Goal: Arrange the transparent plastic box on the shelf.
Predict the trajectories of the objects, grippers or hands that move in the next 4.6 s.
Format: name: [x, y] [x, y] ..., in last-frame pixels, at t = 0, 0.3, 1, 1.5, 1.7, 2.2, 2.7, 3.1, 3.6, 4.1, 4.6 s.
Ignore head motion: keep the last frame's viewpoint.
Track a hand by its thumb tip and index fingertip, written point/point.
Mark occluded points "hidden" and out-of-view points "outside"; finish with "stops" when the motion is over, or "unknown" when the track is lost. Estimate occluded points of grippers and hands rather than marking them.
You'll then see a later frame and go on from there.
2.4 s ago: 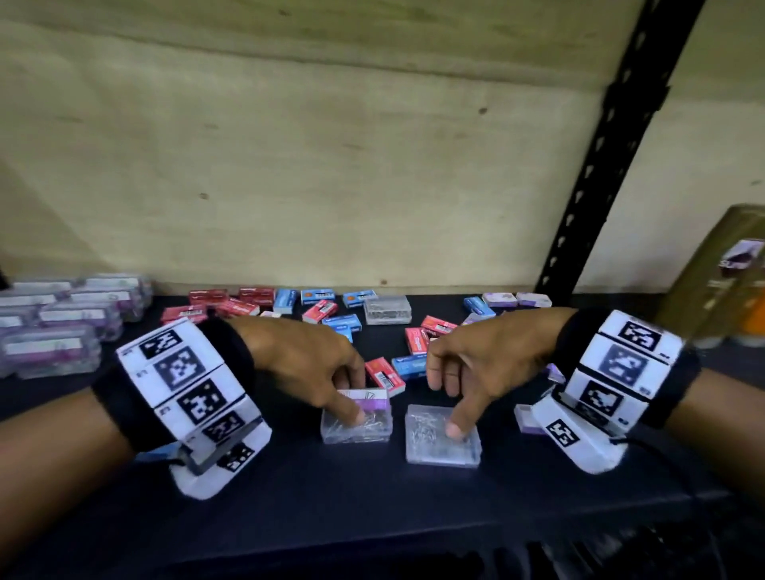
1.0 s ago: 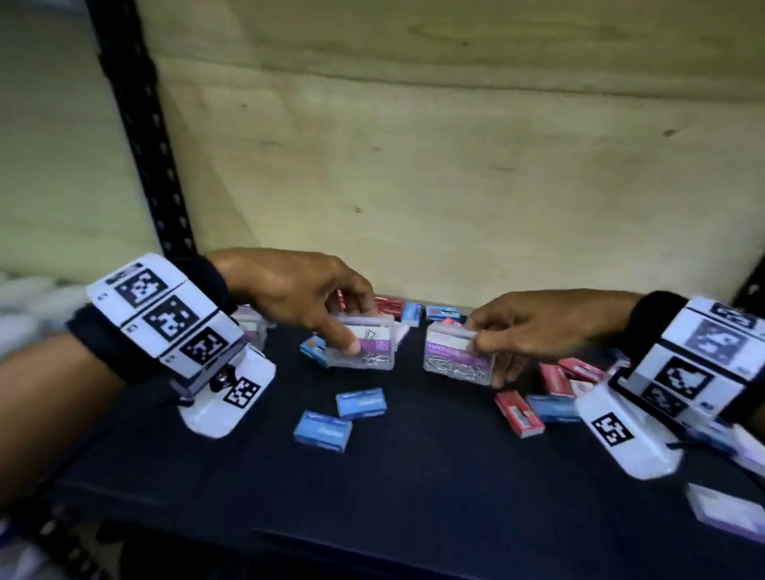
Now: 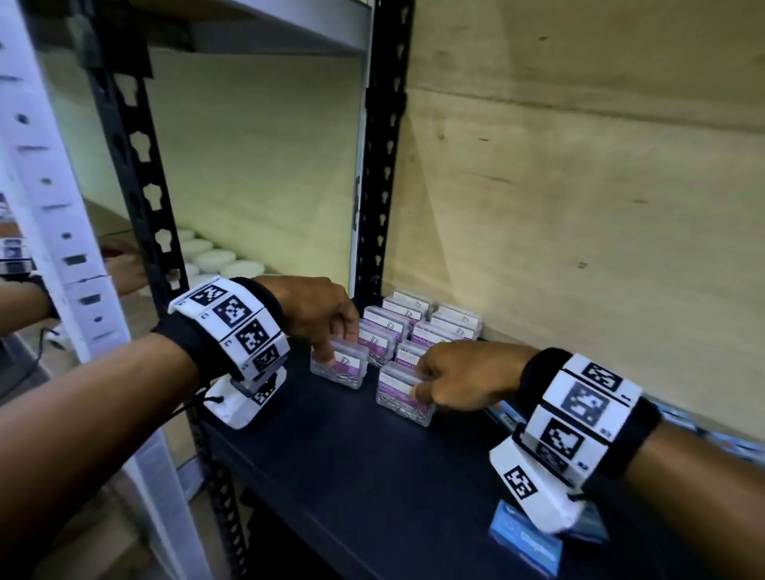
clear plastic box of paper clips: outside outside outside outside outside outside outside outside outside outside [709, 406]
left hand: [333, 366]/[351, 347] [339, 361]/[359, 346] [393, 350]/[408, 324] [644, 448]/[632, 414] outside/[762, 481] outside outside outside outside outside [707, 403]/[710, 384]
right hand: [407, 392]/[425, 396] [407, 392]/[424, 392] [483, 390]/[496, 382] outside outside outside outside outside outside outside outside

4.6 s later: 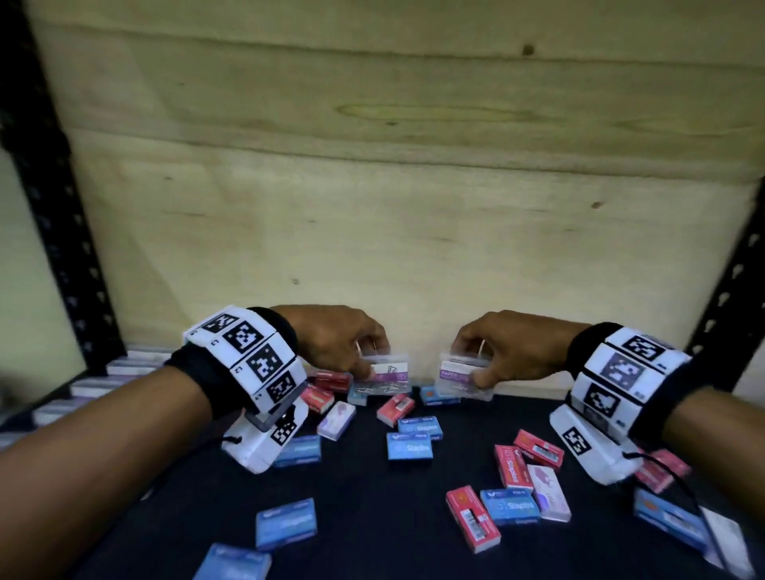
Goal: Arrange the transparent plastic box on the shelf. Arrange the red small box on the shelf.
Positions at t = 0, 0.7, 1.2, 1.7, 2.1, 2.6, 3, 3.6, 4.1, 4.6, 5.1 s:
clear plastic box of paper clips: [382, 374] [43, 433] outside outside outside stops
clear plastic box of paper clips: [464, 375] [186, 436] [102, 474] [77, 509] [75, 511] [84, 515] stops
small red staples box: [655, 474] [655, 474] [655, 474] [655, 474] [655, 474] [655, 474] [655, 474] [655, 474] [655, 474] [625, 466] [418, 411]
left hand: [376, 374]/[386, 356] [28, 447]/[72, 410] outside outside outside [180, 443]/[191, 415] [433, 446]/[427, 422] [528, 482]/[519, 460] [417, 418]/[411, 403] [326, 383]/[331, 372] [270, 396]/[277, 388]
right hand: [464, 383]/[454, 359] [176, 452]/[177, 410] [66, 492]/[87, 442] [37, 532]/[71, 481] [34, 533]/[75, 482] [292, 444]/[301, 405] [567, 419]/[561, 389] [697, 476]/[684, 449] [609, 442]/[603, 418] [632, 470]/[635, 460] [429, 417]/[421, 403]

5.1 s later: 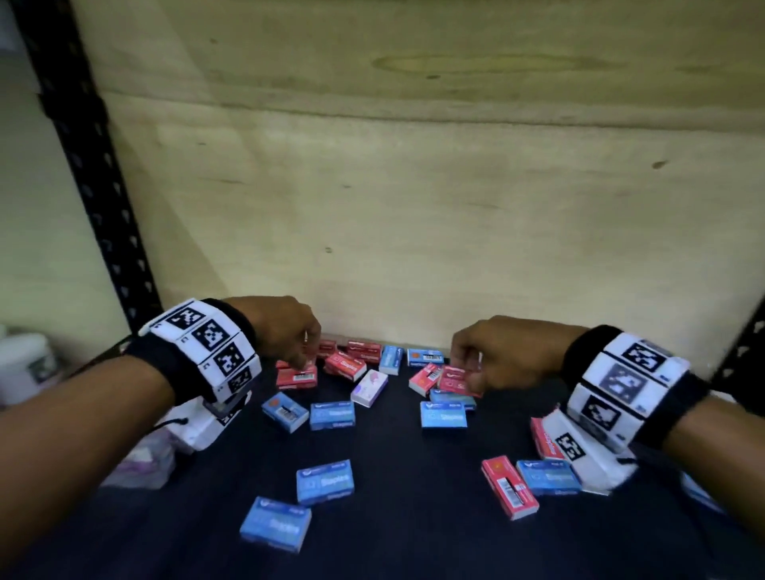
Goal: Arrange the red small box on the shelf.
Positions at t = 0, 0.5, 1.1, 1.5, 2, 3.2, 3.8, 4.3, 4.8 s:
small red staples box: [454, 380] [388, 422] stops
small blue staples box: [332, 415] [332, 415] [330, 413] [310, 397] [439, 386] [525, 394] [525, 394] [525, 394] hidden
small white and purple box: [369, 387] [369, 387] [366, 390] [372, 396] [553, 369] hidden hidden hidden hidden
small blue staples box: [391, 359] [391, 359] [391, 359] [391, 359] [391, 359] [391, 359] [393, 357] [408, 357] [410, 356]
small blue staples box: [424, 356] [424, 356] [424, 356] [424, 356] [424, 356] [424, 356] [422, 357] [440, 360] hidden
left hand: [305, 363]/[312, 355] [329, 404]/[321, 387] [321, 418]/[322, 399] [301, 399]/[300, 380] [438, 388]/[433, 368] [415, 355]/[406, 349] [393, 372]/[384, 358] [401, 372]/[410, 364] [386, 355]/[390, 351]
right hand: [465, 387]/[457, 373] [388, 413]/[379, 411] [374, 395]/[347, 385] [376, 407]/[354, 391] [559, 381]/[545, 360] [551, 364]/[541, 355] [434, 362]/[421, 347] [456, 359]/[429, 351] [440, 372]/[424, 359]

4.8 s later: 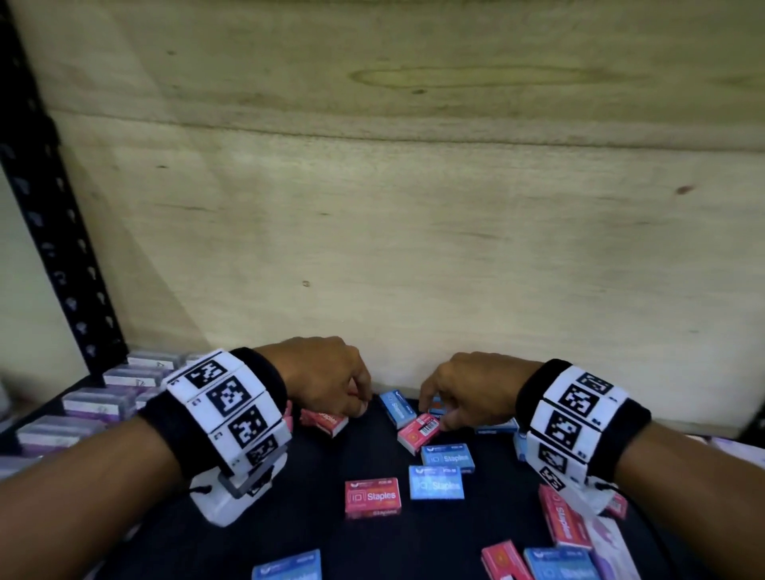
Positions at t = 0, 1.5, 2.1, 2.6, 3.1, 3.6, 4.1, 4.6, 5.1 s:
small red staples box: [420, 432] [359, 453] stops
small red staples box: [354, 389] [296, 478] [289, 480] stops
small red staples box: [324, 420] [324, 420] [320, 414] [326, 418] [344, 422] [340, 414] [332, 414] [344, 424] [340, 421]
small red staples box: hidden hidden [272, 410] [272, 410] [272, 426] [273, 428] [269, 444] [277, 431] [277, 413]
left hand: [370, 408]/[375, 400] [290, 500]/[297, 456] [269, 405]/[272, 394] [256, 418]/[262, 397] [253, 423]/[278, 409] [263, 419]/[282, 415] [290, 422]/[288, 424] [279, 419]/[320, 395] [274, 411]/[293, 393]
right hand: [434, 425]/[416, 406] [370, 469]/[373, 441] [327, 420]/[343, 399] [334, 432]/[350, 404] [358, 430]/[345, 402] [340, 413]/[332, 400] [328, 422]/[331, 409] [349, 430]/[345, 414] [348, 426]/[354, 408]

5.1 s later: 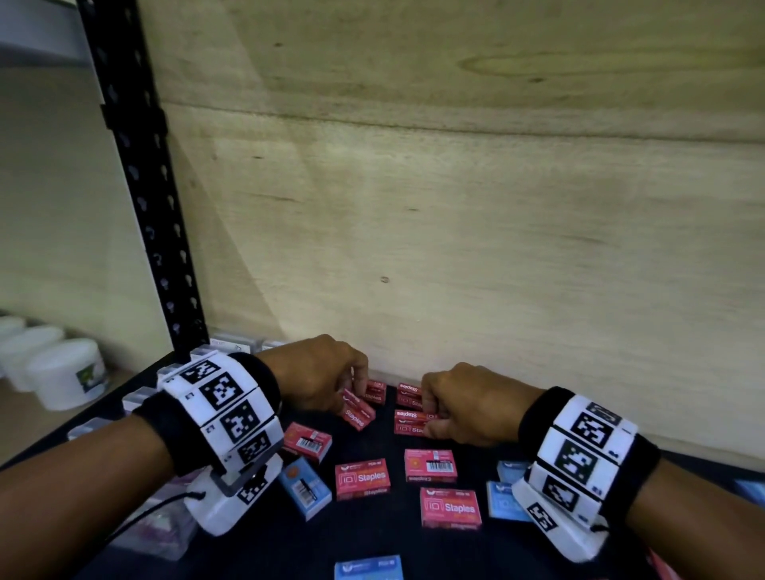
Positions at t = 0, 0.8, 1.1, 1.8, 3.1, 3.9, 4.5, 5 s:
small red staples box: [451, 507] [451, 507] [451, 507] [451, 507] [451, 507] [442, 506] [412, 475] [392, 476]
small red staples box: [430, 464] [430, 464] [426, 464] [419, 453] [410, 452] [403, 453] stops
small red staples box: [362, 478] [362, 478] [362, 478] [362, 478] [362, 478] [362, 489] [345, 474] [328, 475]
small red staples box: [307, 441] [306, 444] [314, 446] [328, 450] [343, 447] hidden hidden [336, 445]
left hand: [349, 406]/[366, 390] [303, 431]/[322, 414] [290, 442]/[321, 425] [327, 430]/[349, 430] [346, 447]/[340, 426] [346, 515]/[347, 470] [329, 472]/[342, 455] [288, 482]/[307, 450]
right hand: [422, 429]/[426, 412] [419, 444]/[434, 427] [438, 486]/[430, 451] [429, 454]/[424, 446] [425, 464]/[434, 445] [451, 535]/[445, 488] [420, 484]/[417, 466] [387, 494]/[397, 469]

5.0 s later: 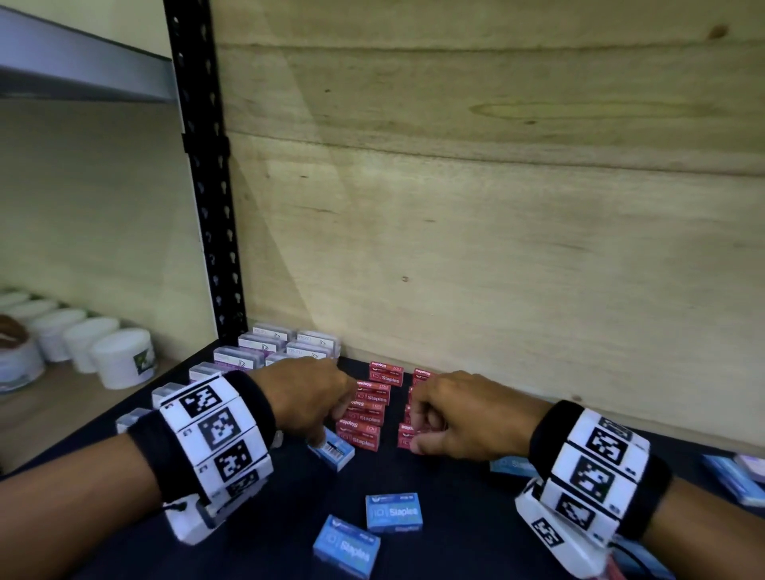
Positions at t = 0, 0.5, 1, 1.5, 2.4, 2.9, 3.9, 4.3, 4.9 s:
small blue staples box: [332, 450] [336, 452] [331, 447] [327, 459] [329, 465] [328, 465] [521, 416] [526, 419] [535, 426]
small blue staples box: [393, 512] [393, 511] [392, 510] [392, 510] [397, 501] [415, 497] [574, 437] [579, 443] [581, 449]
left hand: [326, 438]/[341, 413] [319, 466]/[348, 444] [309, 454]/[321, 426] [309, 460]/[319, 445] [326, 475]/[319, 465] [324, 471]/[322, 463] [521, 414]/[510, 398] [554, 430]/[544, 411] outside/[566, 518]
right hand: [408, 444]/[415, 427] [404, 519]/[403, 487] [402, 518]/[405, 489] [403, 520]/[406, 492] [404, 516]/[412, 488] [427, 505]/[434, 485] [576, 443]/[596, 430] [590, 456]/[597, 436] [656, 538]/[627, 489]

